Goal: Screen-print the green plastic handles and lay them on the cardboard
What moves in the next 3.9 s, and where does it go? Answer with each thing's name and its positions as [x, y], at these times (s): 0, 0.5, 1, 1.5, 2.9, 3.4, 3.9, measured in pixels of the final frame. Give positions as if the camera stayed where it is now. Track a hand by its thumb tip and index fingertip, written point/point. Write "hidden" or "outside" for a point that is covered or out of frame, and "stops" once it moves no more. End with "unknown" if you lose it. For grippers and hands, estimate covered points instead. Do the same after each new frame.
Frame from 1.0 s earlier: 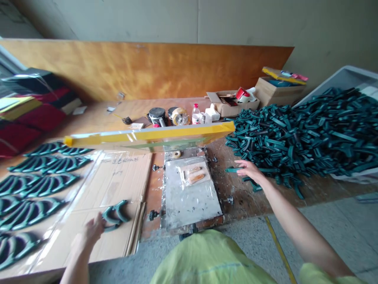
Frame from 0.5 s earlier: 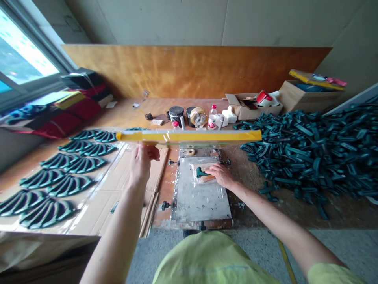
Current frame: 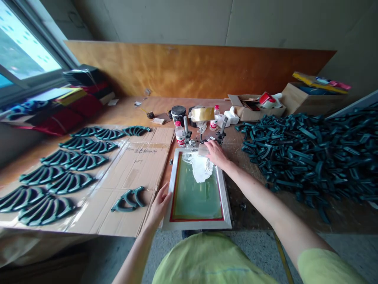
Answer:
screen-printing frame with yellow tape: [196, 166] [198, 189] [198, 190] [199, 140] [203, 135] [200, 170] hidden
small squeegee: [203, 150] [209, 167] [202, 153] hidden hidden [204, 140] [203, 157]
green plastic handle: hidden hidden hidden [207, 173] [127, 211] [112, 214] [112, 214]
right hand: [208, 154]/[205, 145] [212, 172]/[209, 174] [204, 160]/[198, 151] [217, 165]/[217, 161] [217, 174]/[212, 169] [223, 164]/[221, 163] [206, 162]/[204, 162]

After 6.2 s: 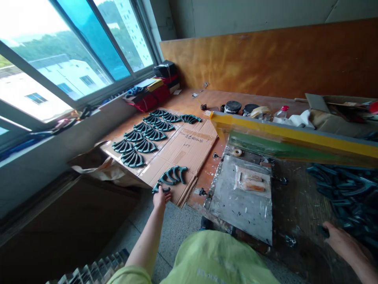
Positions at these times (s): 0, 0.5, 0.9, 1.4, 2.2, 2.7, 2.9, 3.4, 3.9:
screen-printing frame with yellow tape: [283, 140] [283, 140] [283, 140] [283, 140] [283, 140] [283, 140] [283, 140] [281, 147] [292, 187]
green plastic handle: [182, 174] [182, 174] [182, 174] [185, 169] [191, 147] [189, 124] [189, 124] stops
green plastic handle: [175, 175] [175, 175] [175, 175] [178, 170] [186, 146] [185, 123] [185, 123] [187, 126] [187, 126]
green plastic handle: [169, 177] [169, 177] [169, 177] [171, 172] [181, 144] [180, 122] [181, 121] [184, 125] [184, 125]
green plastic handle: [165, 181] [165, 181] [165, 181] [165, 177] [176, 143] [176, 121] [177, 120] [181, 124] [181, 124]
green plastic handle: [187, 186] [159, 185] [160, 185] [160, 184] [170, 145] [172, 122] [173, 121] [178, 124] [178, 124]
green plastic handle: hidden hidden [283, 192] [260, 183] [247, 176] hidden hidden hidden hidden

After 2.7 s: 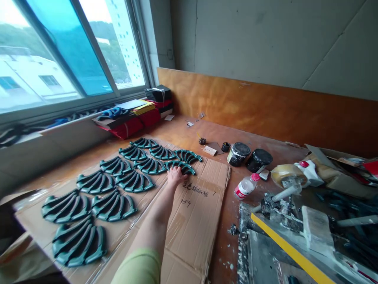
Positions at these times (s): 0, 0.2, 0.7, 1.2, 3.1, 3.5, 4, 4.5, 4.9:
screen-printing frame with yellow tape: [307, 256] [307, 256] [373, 278] outside hidden hidden hidden hidden hidden
green plastic handle: [190, 169] [192, 169] [201, 180] stops
green plastic handle: [185, 168] [187, 168] [196, 180] stops
green plastic handle: [179, 165] [181, 165] [192, 180] stops
green plastic handle: [173, 164] [176, 164] [188, 180] stops
green plastic handle: [168, 166] [170, 166] [184, 180] stops
left hand: [187, 175]/[182, 170] [189, 175]/[183, 168] [233, 220]/[228, 213] outside outside/[319, 281] outside [185, 261]/[179, 279] outside outside

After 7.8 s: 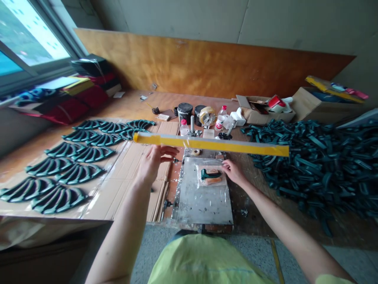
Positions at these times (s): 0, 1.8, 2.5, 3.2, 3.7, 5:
screen-printing frame with yellow tape: [210, 146] [202, 176] [200, 190] [200, 190] [205, 179] [207, 138]
small squeegee: [209, 134] [209, 134] [204, 160] [210, 178] [211, 143] [211, 143]
green plastic handle: [210, 174] [142, 187] stops
left hand: [159, 141]/[173, 147] [163, 162]/[172, 165] [176, 185]/[174, 178] [176, 184]/[175, 178] [161, 163]/[172, 164] [145, 189]/[143, 198]
right hand: [222, 166]/[222, 163] [226, 166]/[220, 161] [211, 166]/[209, 166] [212, 179]/[208, 180] [227, 146]/[227, 142] [249, 171]/[247, 168]

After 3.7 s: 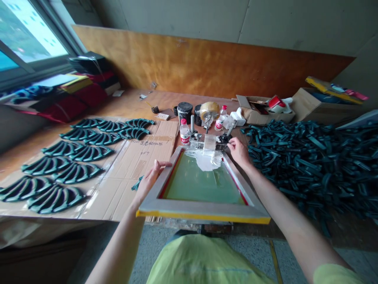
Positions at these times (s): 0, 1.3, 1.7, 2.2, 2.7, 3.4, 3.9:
screen-printing frame with yellow tape: [204, 180] [206, 138] [206, 138] [200, 191] [207, 160] [216, 140] [216, 140]
green plastic handle: hidden [248, 168] [206, 175] [208, 175] [210, 175] [196, 191] [201, 205]
left hand: [160, 164]/[171, 165] [143, 189]/[141, 199] [153, 135]/[167, 140] [169, 184]/[172, 183] [159, 148]/[168, 150] [202, 193]/[205, 192] [209, 210]/[209, 215]
right hand: [227, 147]/[226, 142] [248, 172]/[246, 169] [207, 180]/[205, 178] [230, 148]/[226, 144] [217, 176]/[215, 171] [207, 205]/[203, 201] [194, 197]/[189, 180]

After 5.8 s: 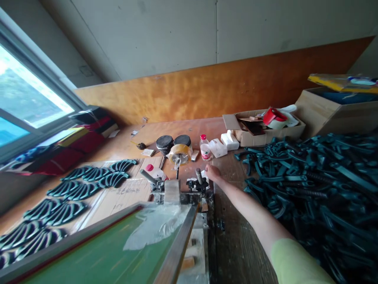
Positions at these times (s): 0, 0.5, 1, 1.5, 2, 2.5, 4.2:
green plastic handle: hidden hidden hidden hidden hidden [81, 281] outside
white tissue: [204, 174] [214, 179] [195, 232] outside outside outside outside
right hand: [206, 174]/[205, 171] [217, 176]/[216, 175] unknown

